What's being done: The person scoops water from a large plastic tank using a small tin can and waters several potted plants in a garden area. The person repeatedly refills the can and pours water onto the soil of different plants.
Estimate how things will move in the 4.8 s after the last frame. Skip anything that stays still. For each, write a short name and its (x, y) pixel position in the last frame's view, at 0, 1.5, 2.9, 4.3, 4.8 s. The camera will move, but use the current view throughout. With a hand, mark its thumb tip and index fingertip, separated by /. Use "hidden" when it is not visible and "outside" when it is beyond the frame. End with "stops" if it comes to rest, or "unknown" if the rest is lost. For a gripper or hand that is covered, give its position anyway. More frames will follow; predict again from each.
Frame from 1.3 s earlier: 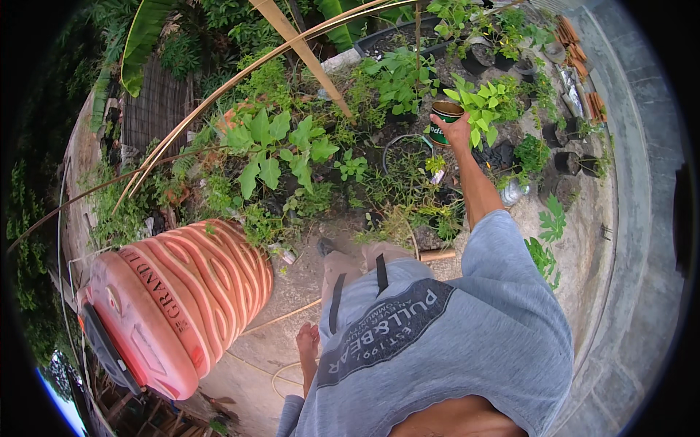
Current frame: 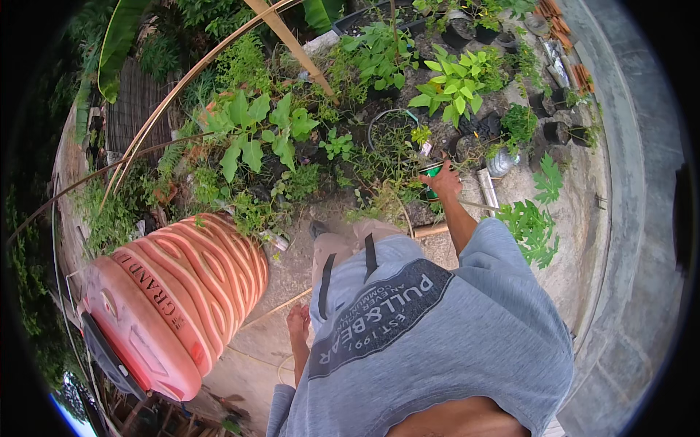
small green tin can: (434, 178) (403, 209) (245, 378) (206, 351) (226, 349)
left hand: (298, 304)/(301, 303) (318, 333)/(318, 329) (272, 407)/(277, 397) (212, 368)/(216, 367) (207, 340)/(203, 342)
right hand: (421, 180)/(448, 164) (390, 207)/(419, 195) (253, 385)/(236, 369) (201, 355)/(208, 342) (221, 351)/(231, 346)

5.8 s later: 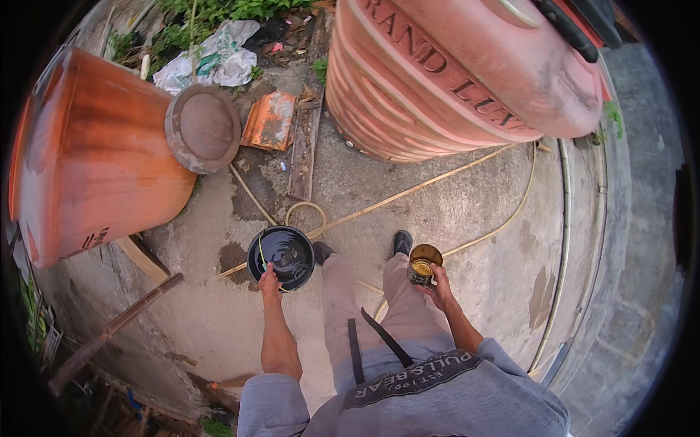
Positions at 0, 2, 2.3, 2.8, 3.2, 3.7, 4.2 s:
small green tin can: (423, 264) (539, 292) (573, 255) (574, 220) (570, 196) (555, 185) (569, 189)
black bucket with yellow handle: (281, 258) (556, 185) (565, 186) (572, 182) (573, 179) stops
left hand: (270, 263)/(272, 274) (555, 179)/(554, 181) (562, 182)/(561, 183) (568, 183)/(568, 183) (568, 181)/(566, 180) (543, 154)/(539, 154) (549, 162)/(546, 162)
right hand: (434, 265)/(431, 263) (548, 290)/(534, 303) (577, 254)/(571, 265) (578, 221)/(573, 230) (571, 195)/(572, 202) (552, 187)/(556, 182) (572, 192)/(568, 191)

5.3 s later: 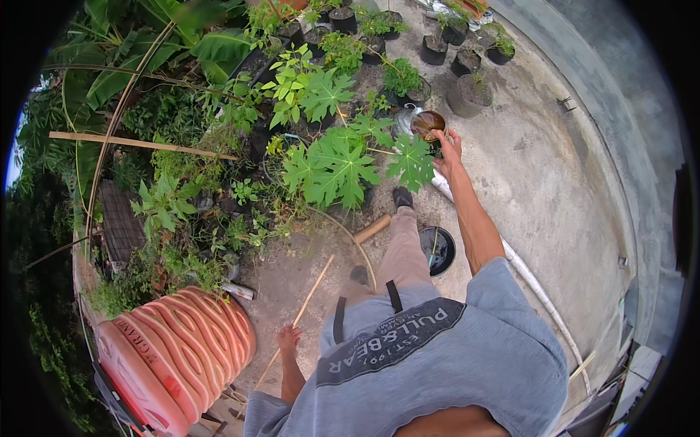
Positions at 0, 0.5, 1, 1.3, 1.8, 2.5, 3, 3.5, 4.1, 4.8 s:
small green tin can: (429, 131) (405, 114) (410, 119) (401, 124) (396, 115) (403, 108) (406, 108) (401, 113) (431, 115) (455, 77)
left hand: (290, 325)/(293, 325) (370, 333)/(370, 330) (378, 331)/(381, 330) (392, 339)/(394, 338) (444, 320)/(443, 317) (439, 316)/(438, 314) (438, 312)/(442, 305) (436, 311)/(438, 306) (417, 308)/(418, 303) (416, 320)/(414, 320)
right hand: (434, 133)/(447, 132) (406, 110)/(420, 109) (410, 113)/(425, 112) (396, 116)/(412, 113) (394, 108)/(407, 106) (399, 103)/(415, 96) (403, 102)/(417, 99) (398, 105)/(413, 102) (433, 106)/(437, 112) (451, 66)/(473, 77)

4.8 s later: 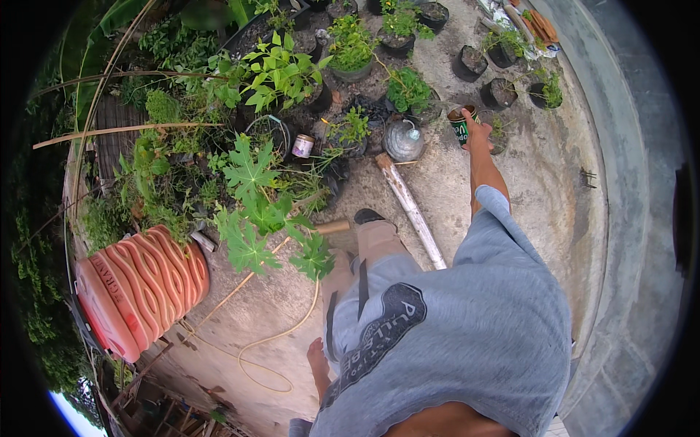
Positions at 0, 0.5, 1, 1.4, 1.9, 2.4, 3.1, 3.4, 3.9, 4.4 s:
small green tin can: (463, 123) (481, 123) (483, 116) (487, 108) (498, 91) (502, 110) (419, 302) (404, 316) (391, 323) (376, 276)
left hand: (318, 340)/(320, 337) (314, 345)/(316, 342) (305, 350)/(306, 349) (301, 348)/(301, 347) (299, 344)/(300, 342) (290, 329)/(291, 327) (256, 296)/(258, 295) (234, 296)/(235, 296) (242, 269)/(242, 267) (297, 299)/(296, 294)
right hand: (462, 110)/(486, 129) (483, 108)/(504, 129) (480, 106)/(505, 118) (482, 99)/(506, 108) (485, 90)/(511, 90) (500, 105)/(518, 119) (428, 304)/(421, 300) (411, 327)/(407, 319) (395, 327)/(395, 330) (366, 278)/(384, 274)

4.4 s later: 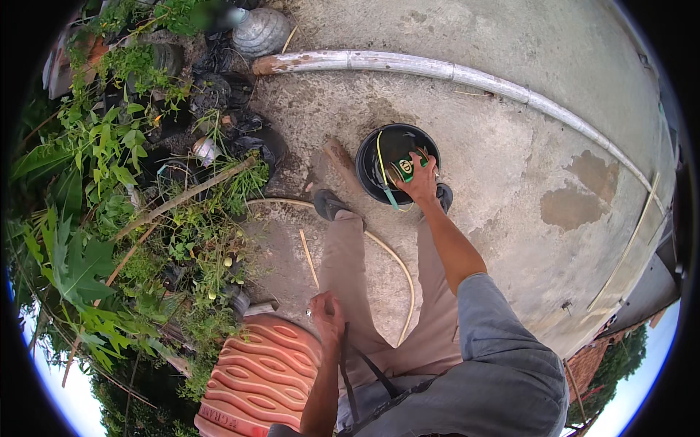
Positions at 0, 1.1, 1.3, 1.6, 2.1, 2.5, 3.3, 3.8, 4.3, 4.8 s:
small green tin can: (407, 167) (428, 168) (452, 171) (536, 157) (602, 151) (612, 76) outside outside outside outside
left hand: (336, 298)/(330, 294) (355, 295)/(346, 290) (344, 311)/(337, 304) (343, 351)/(345, 345) (371, 315)/(372, 314) (239, 192)/(248, 188) (362, 287)/(367, 285) (399, 243)/(405, 247) (346, 195)/(373, 211) (330, 155)/(357, 178)
right hand: (400, 182)/(413, 154) (440, 178)/(432, 166) (472, 186)/(456, 169) (556, 186)/(537, 156) (617, 173)/(605, 148) (632, 92)/(617, 81) unknown

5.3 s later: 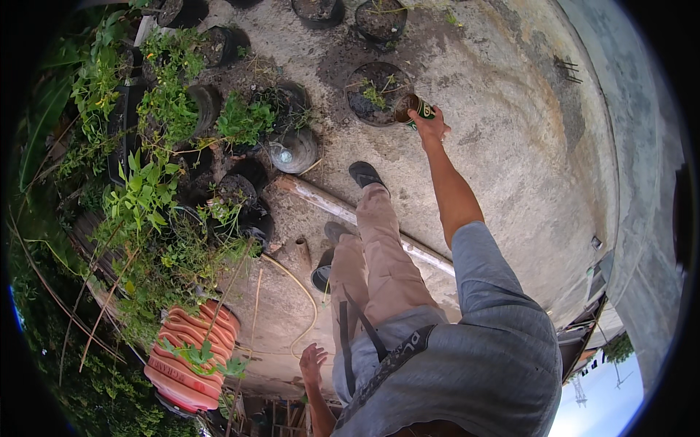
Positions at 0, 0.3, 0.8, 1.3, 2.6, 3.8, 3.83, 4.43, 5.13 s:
small green tin can: (415, 110) (423, 111) (433, 117) (432, 105) (333, 263) (341, 273) (341, 273) (342, 299) (432, 120)
left hand: (312, 348)/(315, 345) (313, 345)/(315, 342) (314, 345)/(317, 341) (322, 342)/(325, 338) (388, 320)/(388, 315) (400, 315)/(394, 314) (400, 315)/(394, 314) (387, 310)/(381, 308) (372, 333)/(374, 330)
right hand: (410, 113)/(437, 109) (418, 113)/(444, 108) (421, 120)/(448, 108) (422, 106)/(453, 97) (336, 272)/(332, 245) (342, 273)/(333, 265) (342, 274)/(334, 265) (352, 300)/(336, 289) (441, 130)/(448, 110)

